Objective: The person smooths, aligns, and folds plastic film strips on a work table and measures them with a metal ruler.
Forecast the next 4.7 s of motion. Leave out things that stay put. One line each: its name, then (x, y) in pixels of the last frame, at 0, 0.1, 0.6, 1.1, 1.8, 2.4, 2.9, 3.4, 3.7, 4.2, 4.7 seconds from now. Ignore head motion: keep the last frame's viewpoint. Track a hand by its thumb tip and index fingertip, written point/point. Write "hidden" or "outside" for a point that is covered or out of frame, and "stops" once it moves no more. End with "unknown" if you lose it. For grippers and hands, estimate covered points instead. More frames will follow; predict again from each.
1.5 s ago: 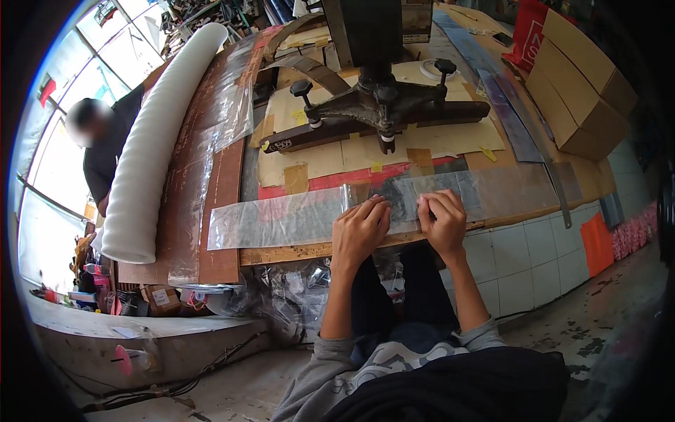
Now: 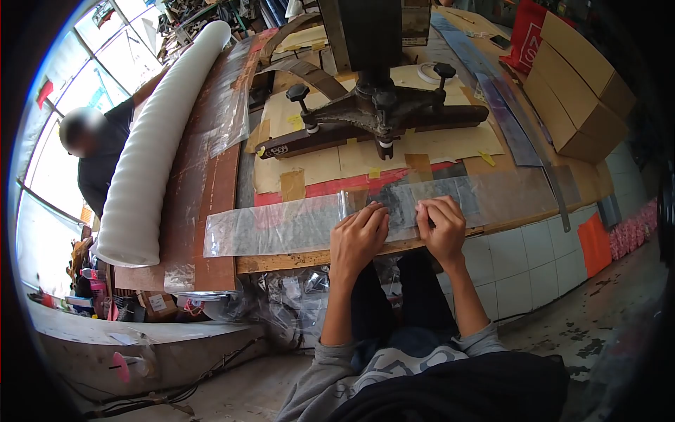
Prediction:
small clear plastic film piece: (403, 213) (403, 213) (404, 212) (409, 211) (408, 205) (404, 232) (403, 276) (408, 191) (415, 200) (418, 198) (403, 180)
right hand: (421, 207)/(423, 209) (421, 207)/(423, 209) (422, 206)/(423, 209) (422, 204)/(424, 208) (432, 197)/(431, 192) (431, 195)/(431, 193) (407, 188)/(407, 168) (426, 168)/(427, 176) (437, 168)/(436, 181) (444, 166)/(433, 183) (539, 154)/(547, 155)

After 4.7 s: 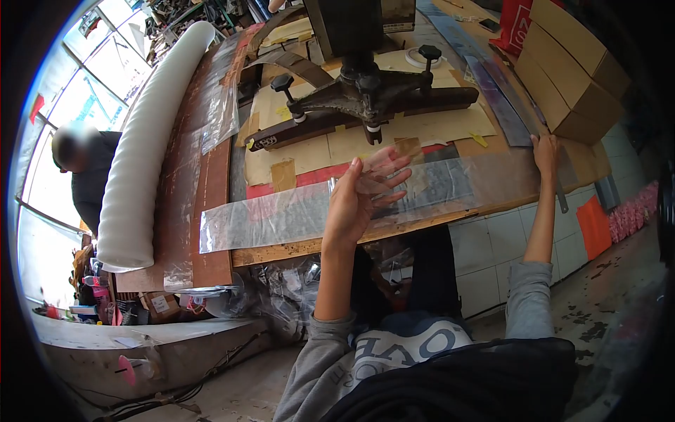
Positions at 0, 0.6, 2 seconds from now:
small clear plastic film piece: (391, 164) (386, 161) (378, 141)
long metal ruler: (536, 133) (545, 134) (407, 223)
left hand: (357, 157)/(386, 147) (353, 150)/(378, 138) (319, 157)/(357, 122)
right hand: (533, 135)/(541, 135) (555, 172)/(559, 168) (441, 309)/(455, 290)

